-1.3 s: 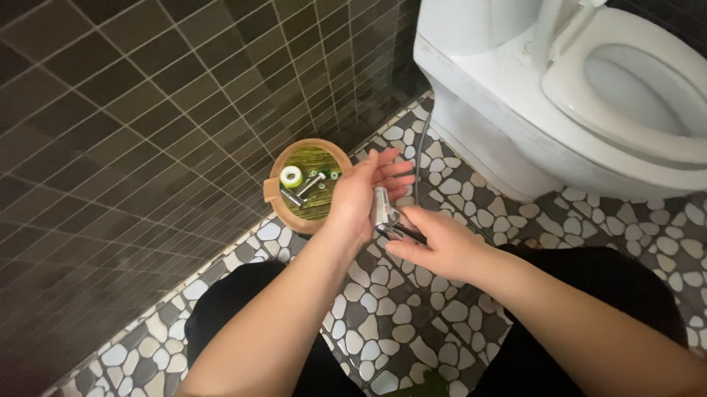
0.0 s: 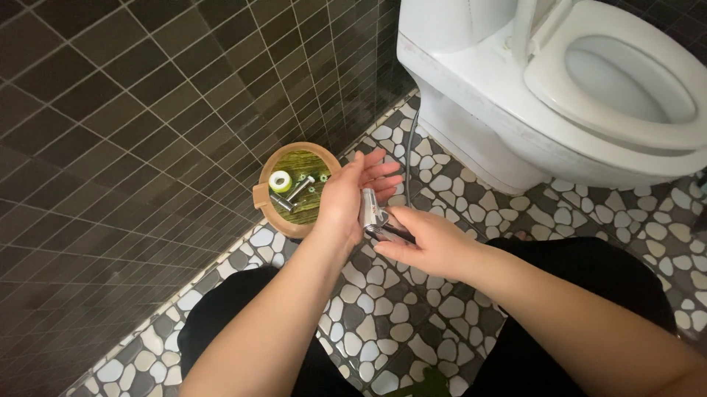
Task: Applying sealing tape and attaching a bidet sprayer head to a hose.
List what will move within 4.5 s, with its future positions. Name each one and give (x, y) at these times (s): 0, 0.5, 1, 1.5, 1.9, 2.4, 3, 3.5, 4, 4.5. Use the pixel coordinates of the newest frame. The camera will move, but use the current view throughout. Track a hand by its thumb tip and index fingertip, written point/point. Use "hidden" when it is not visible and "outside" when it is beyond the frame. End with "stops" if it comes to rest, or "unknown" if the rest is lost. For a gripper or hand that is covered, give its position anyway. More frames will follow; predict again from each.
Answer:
chrome bidet sprayer with hose: (378, 221) (377, 222) (377, 222) (388, 201) (408, 171) (400, 173) (434, 208) (440, 218) stops
left hand: (354, 153)/(380, 153) (353, 154)/(379, 154) (353, 153)/(379, 153) (356, 147)/(386, 146) (381, 153)/(401, 162) (417, 176)/(400, 168) (448, 221)/(430, 207) (446, 232)/(427, 234) (438, 232)/(421, 232) (433, 235)/(418, 235)
right hand: (378, 251)/(385, 228) (376, 249)/(389, 234) (377, 254)/(388, 233) (386, 230)/(392, 200) (398, 200)/(413, 176) (425, 203)/(410, 182) (467, 133)/(430, 146) (460, 139)/(424, 154) (455, 142)/(420, 158) (457, 147)/(426, 157)

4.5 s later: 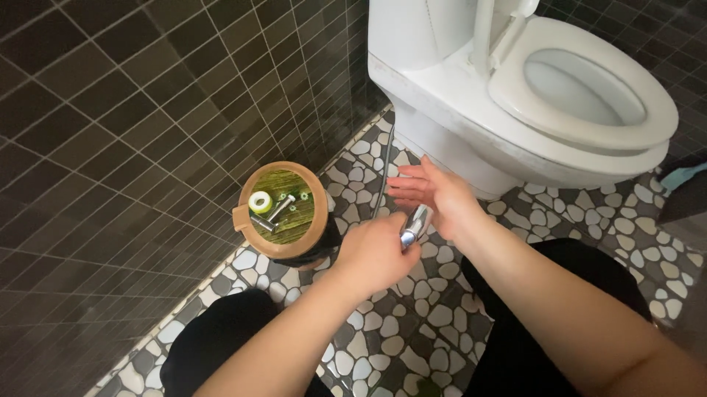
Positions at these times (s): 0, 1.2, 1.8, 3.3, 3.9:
chrome bidet sprayer with hose: (413, 228) (408, 223) (386, 205) (346, 197) (378, 215)
left hand: (411, 245)/(397, 246) (417, 237)/(398, 239) (397, 218)/(387, 225) (367, 193)/(372, 209) (390, 218)/(386, 230)
right hand: (430, 157)/(402, 169) (430, 153)/(408, 154) (423, 156)/(409, 158) (407, 160)/(391, 180) (407, 154)/(407, 158)

